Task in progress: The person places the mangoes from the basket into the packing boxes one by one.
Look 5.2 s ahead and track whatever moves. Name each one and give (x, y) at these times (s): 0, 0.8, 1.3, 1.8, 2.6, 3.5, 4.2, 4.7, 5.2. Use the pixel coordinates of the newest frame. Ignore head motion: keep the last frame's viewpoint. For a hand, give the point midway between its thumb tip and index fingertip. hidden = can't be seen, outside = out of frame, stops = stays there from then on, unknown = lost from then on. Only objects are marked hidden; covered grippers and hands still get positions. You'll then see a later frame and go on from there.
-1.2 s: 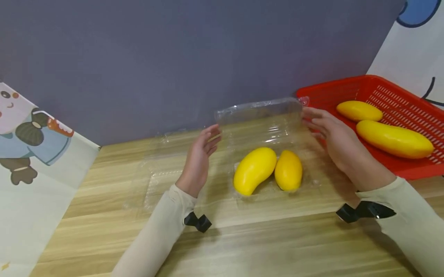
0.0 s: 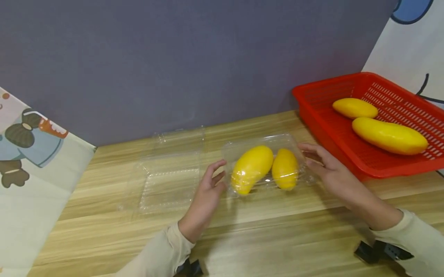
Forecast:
clear plastic clamshell box with two mangoes: (266, 165) (265, 165) (264, 164) (261, 157) stops
left hand: (228, 172) (230, 186) (235, 191) (231, 180) (232, 180) stops
right hand: (305, 152) (312, 165) (311, 170) (305, 164) (303, 174) stops

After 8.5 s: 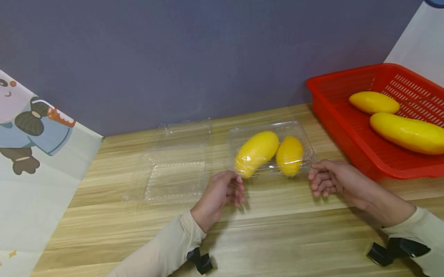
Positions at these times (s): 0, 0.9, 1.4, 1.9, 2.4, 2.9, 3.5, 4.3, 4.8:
clear plastic clamshell box with two mangoes: (271, 150) (271, 150) (271, 151) (271, 151) (271, 151) (271, 150) (275, 137) (271, 121) (270, 114)
left hand: (241, 180) (241, 180) (239, 175) (240, 177) (256, 181) (259, 181) (265, 168) (264, 141) (265, 131)
right hand: (314, 173) (315, 173) (319, 176) (312, 183) (293, 178) (290, 181) (293, 165) (293, 139) (293, 130)

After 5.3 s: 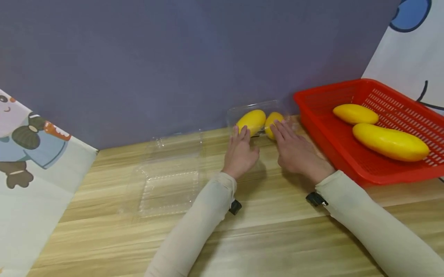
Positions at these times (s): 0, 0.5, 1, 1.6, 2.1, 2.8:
left hand: (255, 138) (254, 138) (254, 139) (263, 142) (230, 142) unknown

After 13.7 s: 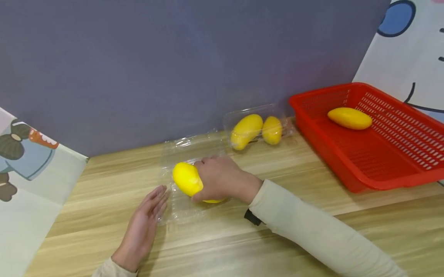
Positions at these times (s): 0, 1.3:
large long yellow mango: (199, 183) (195, 193)
right hand: (197, 187) (188, 198)

